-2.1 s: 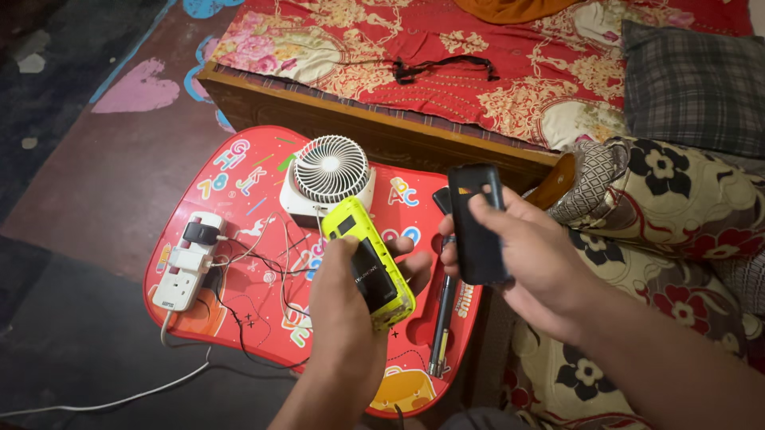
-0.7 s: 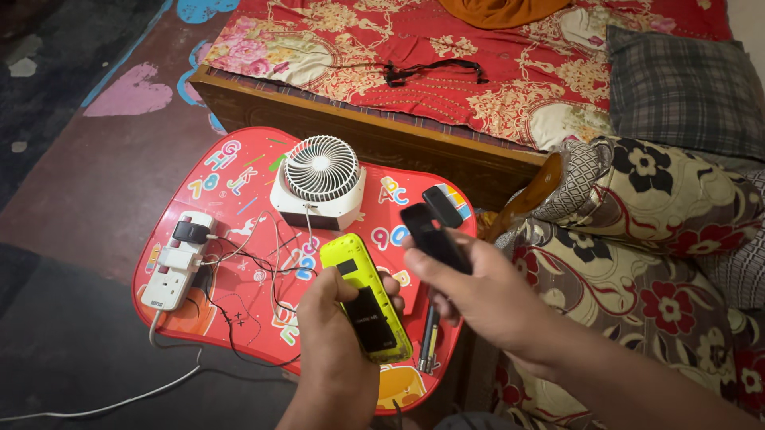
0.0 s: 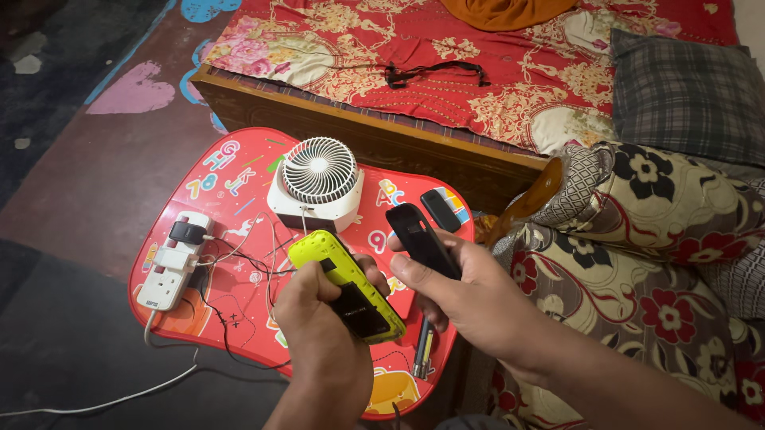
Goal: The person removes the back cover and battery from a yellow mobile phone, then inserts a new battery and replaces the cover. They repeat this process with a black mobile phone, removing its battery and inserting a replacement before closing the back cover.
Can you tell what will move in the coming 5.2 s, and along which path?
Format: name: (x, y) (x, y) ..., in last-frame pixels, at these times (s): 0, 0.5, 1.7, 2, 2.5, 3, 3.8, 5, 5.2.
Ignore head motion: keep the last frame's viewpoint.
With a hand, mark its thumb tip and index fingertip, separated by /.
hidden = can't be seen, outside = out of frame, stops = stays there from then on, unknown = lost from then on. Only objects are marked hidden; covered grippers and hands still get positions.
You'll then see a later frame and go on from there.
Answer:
yellow mobile phone: (348, 287) (354, 281) (403, 258) (393, 252) (382, 246) (385, 253) (371, 257) (283, 276) (271, 277)
black phone back cover: (423, 247) (425, 240) (416, 253) (415, 248) (416, 222) (508, 164) (531, 175) (315, 275) (280, 293)
black phone battery: (357, 309) (360, 299) (408, 292) (397, 281) (387, 265) (438, 170) (450, 193) (273, 295) (253, 303)
left hand: (329, 279)/(348, 263) (325, 261)/(346, 249) (378, 240)/(412, 241) (367, 244)/(400, 240) (354, 235)/(383, 213) (357, 235)/(393, 231) (396, 286)/(384, 220) (253, 265)/(306, 277) (245, 251)/(295, 278)
right hand: (397, 260)/(388, 259) (398, 254)/(389, 256) (416, 271)/(411, 234) (412, 267)/(411, 230) (395, 245)/(407, 232) (466, 166)/(462, 164) (481, 178)/(475, 168) (271, 293)/(282, 264) (256, 306)/(254, 265)

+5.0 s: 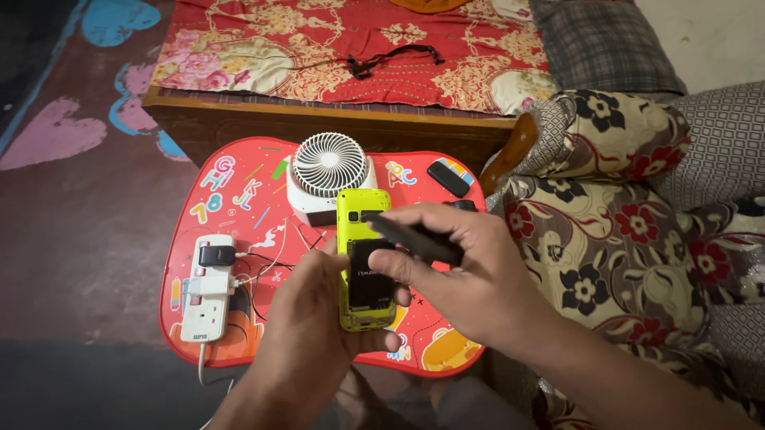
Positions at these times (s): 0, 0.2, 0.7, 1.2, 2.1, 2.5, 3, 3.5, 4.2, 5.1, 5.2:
yellow mobile phone: (366, 259) (356, 262) (341, 253) (338, 244) (342, 225) (354, 235) (354, 236) (357, 245) (327, 237) (292, 254) (291, 253)
black phone back cover: (416, 240) (392, 263) (361, 279) (372, 265) (372, 249) (416, 203) (406, 208) (410, 208) (411, 227) (383, 248) (377, 251)
black phone battery: (371, 275) (357, 287) (347, 279) (337, 271) (340, 259) (361, 255) (362, 259) (361, 262) (336, 256) (299, 264) (298, 264)
left hand: (335, 256)/(386, 254) (327, 243)/(376, 258) (309, 225)/(363, 229) (311, 212)/(366, 247) (323, 200)/(360, 203) (337, 211)/(381, 216) (340, 213)/(378, 212) (339, 226)/(380, 229) (309, 208)/(349, 217) (346, 231)/(326, 227) (351, 236)/(324, 227)
right hand: (382, 267)/(376, 241) (371, 284)/(357, 246) (368, 288)/(332, 238) (364, 284)/(356, 238) (370, 264)/(344, 201) (374, 223)/(374, 219) (367, 224)/(371, 221) (373, 232)/(389, 242) (417, 182)/(382, 227) (372, 297)/(366, 216) (366, 296)/(361, 220)

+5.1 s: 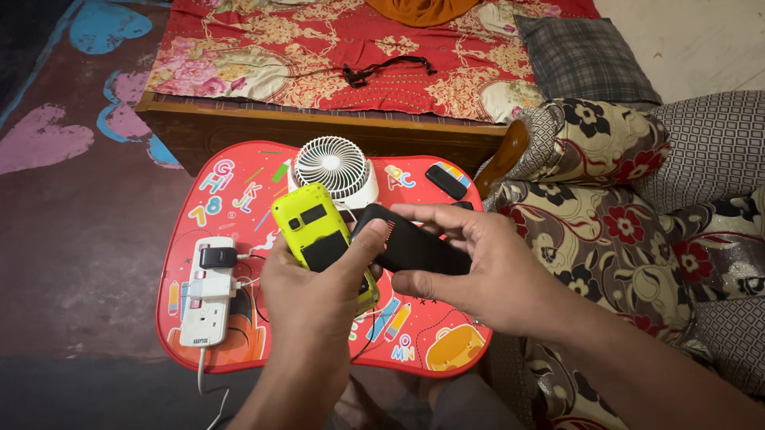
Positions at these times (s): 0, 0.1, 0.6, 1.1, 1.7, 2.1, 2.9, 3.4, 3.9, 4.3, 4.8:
yellow mobile phone: (325, 248) (325, 247) (344, 263) (333, 275) (300, 247) (329, 239) (339, 236) (355, 245) (365, 229) stops
black phone back cover: (411, 244) (409, 245) (419, 263) (413, 269) (372, 242) (405, 229) (408, 204) (368, 219) (370, 221) (366, 227) (366, 232)
black phone battery: (332, 258) (332, 258) (347, 276) (338, 287) (308, 258) (343, 252) (353, 252) hidden hidden hidden hidden
left hand: (382, 224)/(356, 222) (387, 229)/(355, 222) (390, 253)/(377, 247) (381, 242)/(364, 262) (340, 211)/(316, 212) (347, 200)/(348, 208) (304, 200)/(350, 194) (320, 211)/(357, 210) (335, 209)/(360, 196) stops
right hand: (403, 291)/(391, 213) (399, 290)/(388, 216) (401, 306)/(409, 241) (398, 308)/(414, 242) (409, 278)/(399, 226) (389, 279)/(405, 233) (404, 254)/(420, 194) (382, 270)/(383, 202) (380, 271)/(382, 206) (372, 281)/(380, 215) (373, 289)/(385, 223)

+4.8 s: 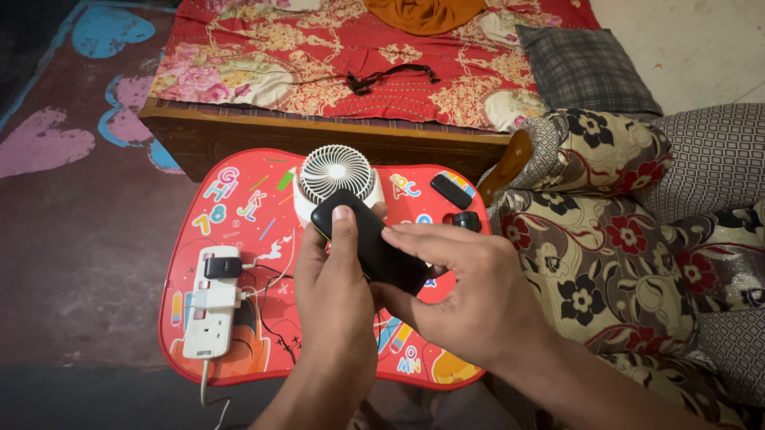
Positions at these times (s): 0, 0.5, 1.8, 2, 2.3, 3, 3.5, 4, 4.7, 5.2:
yellow mobile phone: (369, 244) (378, 254) (376, 252) (376, 255) (377, 259) (374, 264) (379, 255) (403, 229) (393, 233) (389, 237)
black phone back cover: (371, 241) (379, 252) (376, 251) (376, 254) (377, 258) (374, 263) (381, 250) (388, 238) (397, 221) (394, 233)
left hand: (337, 215)/(361, 207) (384, 236)/(369, 218) (372, 219)/(357, 212) (375, 221)/(357, 214) (384, 225)/(359, 213) (382, 230)/(357, 221) (358, 222)/(359, 204) (368, 220)/(386, 220) (368, 212)/(373, 215) (368, 218)/(374, 207)
right hand: (378, 300)/(390, 233) (396, 309)/(402, 248) (403, 301)/(415, 192) (405, 301)/(409, 197) (400, 310)/(410, 206) (397, 320)/(404, 218) (404, 301)/(400, 243) (440, 235)/(419, 252) (438, 232)/(409, 233) (425, 254)/(401, 233)

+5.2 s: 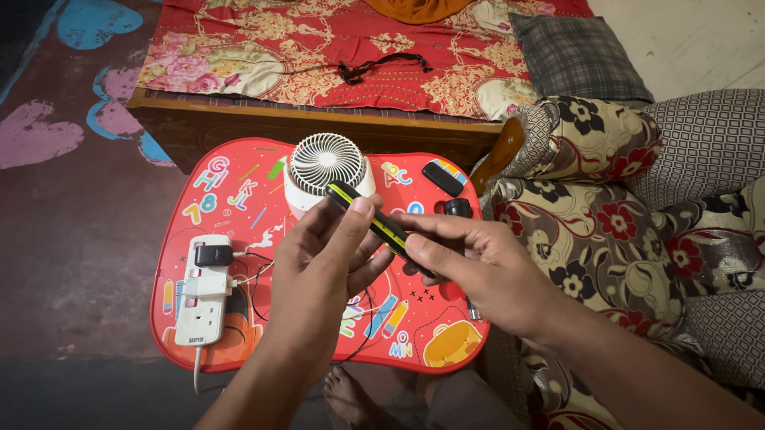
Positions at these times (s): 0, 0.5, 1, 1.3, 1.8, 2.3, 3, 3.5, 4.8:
yellow mobile phone: (380, 227) (380, 222) (377, 221) (369, 225) (381, 244) (409, 243) (433, 232) (445, 240) (426, 241)
black phone back cover: (385, 223) (385, 219) (382, 218) hidden hidden hidden hidden hidden (426, 241)
left hand: (358, 208)/(365, 198) (367, 207)/(365, 201) (365, 207)/(366, 199) (364, 212)/(363, 208) (360, 207)/(363, 232) (380, 226)/(384, 213) (410, 215)/(403, 217) (405, 218)/(416, 216) (395, 214)/(400, 230)
right hand: (416, 243)/(393, 223) (419, 255)/(401, 235) (419, 253)/(402, 232) (415, 266)/(398, 240) (413, 263)/(410, 231) (456, 224)/(432, 251) (462, 253)/(446, 243) (484, 256)/(466, 255) (458, 269)/(444, 213)

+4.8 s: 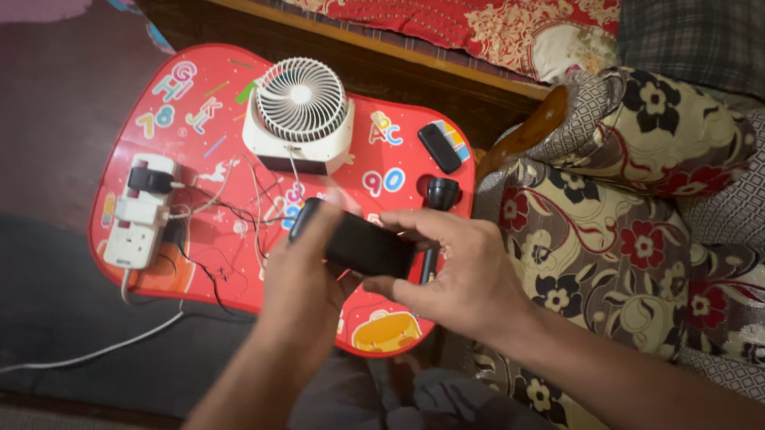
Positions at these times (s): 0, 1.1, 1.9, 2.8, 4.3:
yellow mobile phone: (354, 242) (278, 136) (402, 176) (408, 150) (400, 131)
black phone back cover: (354, 241) (278, 135) (402, 175) (408, 150) (400, 131)
black mobile phone: (439, 148) (439, 148) (439, 148) (439, 148) (443, 118)
left hand: (325, 201)/(346, 213) (320, 158)/(336, 171) (366, 193)/(344, 191) (413, 219)/(406, 222) (432, 200)/(401, 191)
right hand: (370, 289)/(383, 218) (351, 226)/(367, 171) (409, 226)/(431, 165) (408, 184)/(417, 146) (439, 148)/(455, 101)

